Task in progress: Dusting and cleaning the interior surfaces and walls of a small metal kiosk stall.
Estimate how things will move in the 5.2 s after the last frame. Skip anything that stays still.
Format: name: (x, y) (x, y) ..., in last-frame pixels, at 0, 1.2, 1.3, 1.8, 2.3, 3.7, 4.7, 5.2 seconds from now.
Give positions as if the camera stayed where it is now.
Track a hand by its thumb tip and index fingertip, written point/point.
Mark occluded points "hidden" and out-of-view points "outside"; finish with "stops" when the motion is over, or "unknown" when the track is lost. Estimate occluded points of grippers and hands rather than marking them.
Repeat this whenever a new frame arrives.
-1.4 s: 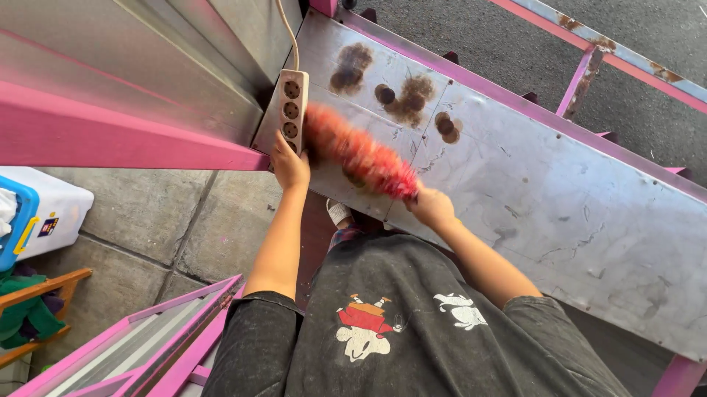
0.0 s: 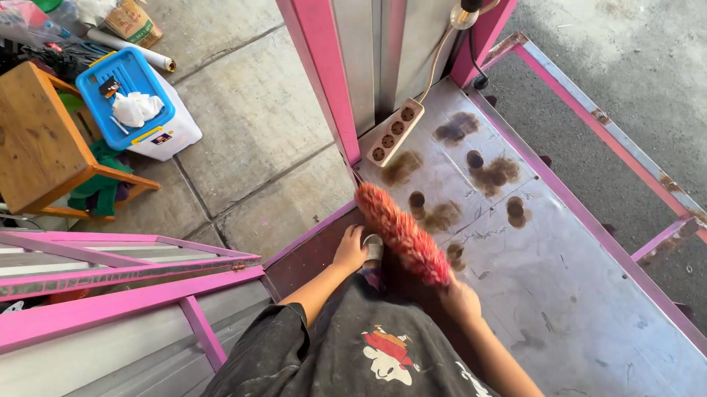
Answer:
red-orange fluffy duster: (407, 239) (407, 251) (413, 249) (498, 218) (508, 227) (447, 155) (541, 336) outside
left hand: (368, 245)/(365, 225) (386, 263)/(385, 246) (386, 263)/(384, 246) (389, 267)/(389, 250) (390, 268)/(391, 251) (392, 183)/(391, 168) (433, 265)/(445, 258) (451, 366)/(466, 369)
right hand: (441, 283)/(450, 268) (442, 296)/(450, 282) (443, 292)/(452, 281) (470, 264)/(477, 265) (503, 277)/(520, 280) (459, 202)/(471, 196) (484, 351)/(482, 359) outside

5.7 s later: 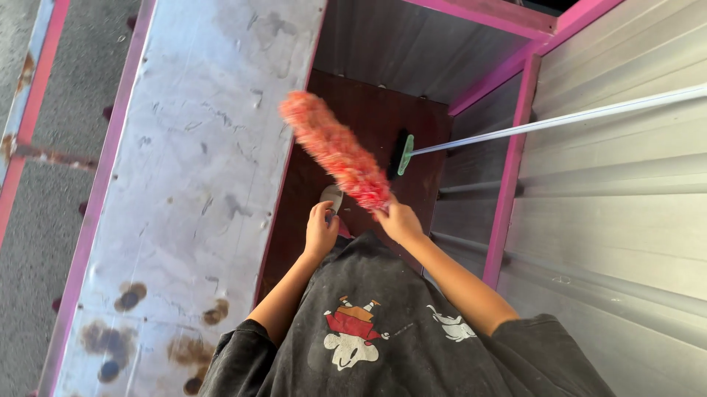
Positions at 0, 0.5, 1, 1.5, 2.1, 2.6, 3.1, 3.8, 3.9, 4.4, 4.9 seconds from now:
red-orange fluffy duster: (342, 158) (389, 63) (349, 61) (452, 47) (507, 39) outside outside outside outside outside outside
left hand: (336, 217)/(332, 203) (308, 174)/(304, 160) (314, 153)/(314, 143) (321, 140)/(323, 132) (372, 159)/(377, 152) (463, 189)/(472, 181) (474, 163)/(483, 159) (459, 146)/(467, 144) (453, 150)/(461, 148) (502, 164)/(513, 162) (544, 195)/(558, 196)
right hand: (375, 209)/(382, 194) (380, 102)/(389, 105) (343, 85)/(350, 92) (427, 89)/(442, 90) (503, 135)/(529, 110) outside outside outside outside outside outside

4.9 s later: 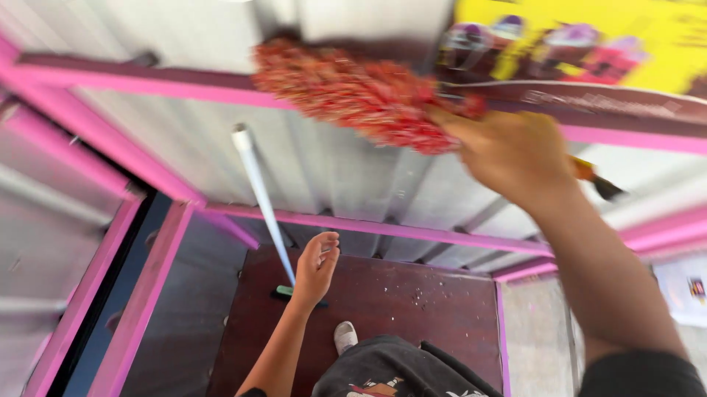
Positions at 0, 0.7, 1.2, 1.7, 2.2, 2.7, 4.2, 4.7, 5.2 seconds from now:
red-orange fluffy duster: (365, 99) (599, 141) (339, 110) (529, 131) (654, 164) (539, 126) (622, 162) outside outside
left hand: (339, 250)/(339, 236) (375, 267)/(373, 253) (377, 270)/(375, 257) (363, 263)/(361, 251) (440, 267)/(441, 255) (478, 274)/(479, 261) (508, 256)/(512, 244) (545, 266)/(546, 255) (567, 290)/(568, 278)
right hand: (461, 143)/(432, 112) (682, 191)/(678, 177) (430, 141)/(413, 110) (628, 170)/(628, 145) outside (656, 175)/(653, 144) outside outside outside

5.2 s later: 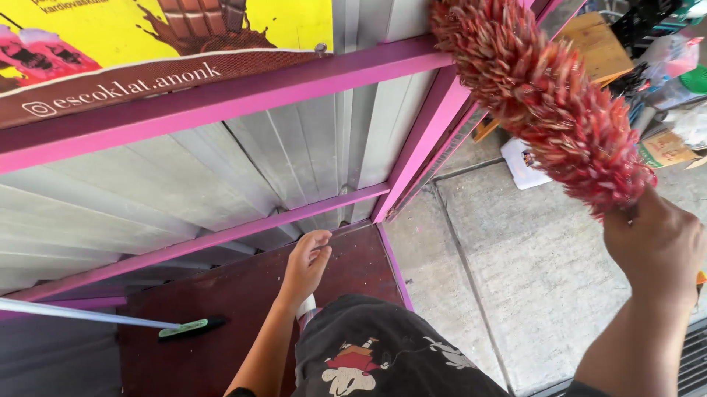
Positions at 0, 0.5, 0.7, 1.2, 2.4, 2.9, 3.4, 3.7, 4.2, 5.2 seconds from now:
red-orange fluffy duster: (552, 105) (512, 202) (518, 126) (496, 144) (366, 217) (352, 223) (418, 211) (403, 222) (388, 228) (321, 220)
left hand: (329, 249)/(329, 235) (347, 248)/(347, 235) (361, 246)/(362, 232) (349, 251)/(348, 238) (348, 288)/(343, 275) (330, 295)/(324, 281) (303, 307)/(299, 294) (313, 300)/(308, 287) (320, 303)/(315, 290) (236, 346)/(233, 333)
right hand: (610, 205)/(629, 217) (582, 261)/(596, 252) (567, 221)/(583, 226) (521, 223)/(521, 220) (415, 233)/(411, 227) (395, 239)/(389, 229) (445, 240)/(450, 234) (413, 264)/(417, 265) (406, 267)/(411, 261) (358, 231)/(355, 221)

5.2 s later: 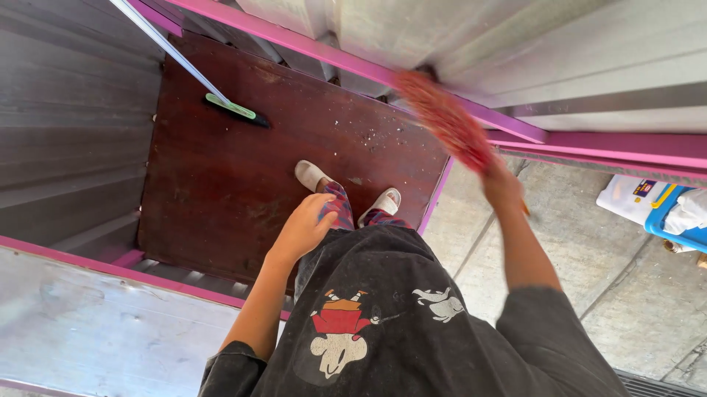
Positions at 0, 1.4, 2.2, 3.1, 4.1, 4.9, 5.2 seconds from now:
red-orange fluffy duster: (451, 125) (305, 60) (307, 61) (190, 43) (228, 26) (176, 28) (170, 26)
broom with white handle and green head: (177, 55) (177, 55) (177, 55) (177, 55) (126, 12) (118, 163) (126, 166)
left hand: (334, 215)/(332, 197) (275, 197)/(274, 180) (302, 191)/(297, 174) (162, 120)/(154, 105) outside (0, 124)/(7, 121) (12, 131)/(21, 129)
right hand: (481, 168)/(484, 155) (354, 101)/(357, 82) (354, 97)/(362, 82) (242, 68)/(248, 55) (272, 68)/(280, 43) (203, 75)/(212, 80) (209, 74)/(219, 63)

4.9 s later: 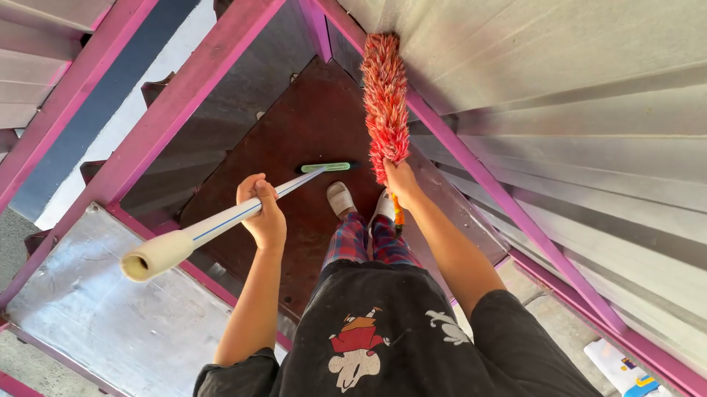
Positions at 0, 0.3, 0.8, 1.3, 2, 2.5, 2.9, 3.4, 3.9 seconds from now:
red-orange fluffy duster: (387, 112) (387, 112) (353, 54) (341, 53) (351, 66) (355, 78) (371, 66) (414, 129) (453, 174)
broom with white handle and green head: (271, 195) (272, 198) (268, 215) (267, 216) (264, 202) (260, 205) (256, 206) (248, 200) (243, 182)
left hand: (261, 181)/(264, 178) (260, 185)/(264, 181) (254, 196)/(258, 193) (252, 193)/(257, 191) (247, 185)/(252, 184) (241, 195)/(247, 195) (239, 193)/(244, 193) (232, 191)/(238, 190) (233, 174)/(239, 175)
right hand: (389, 161)/(388, 162) (398, 166)/(408, 158) (375, 101)/(386, 95) (370, 101)/(382, 93) (383, 123)/(395, 111) (385, 135)/(386, 109) (397, 114)/(402, 97) (437, 186)/(444, 173) (466, 231)/(475, 220)

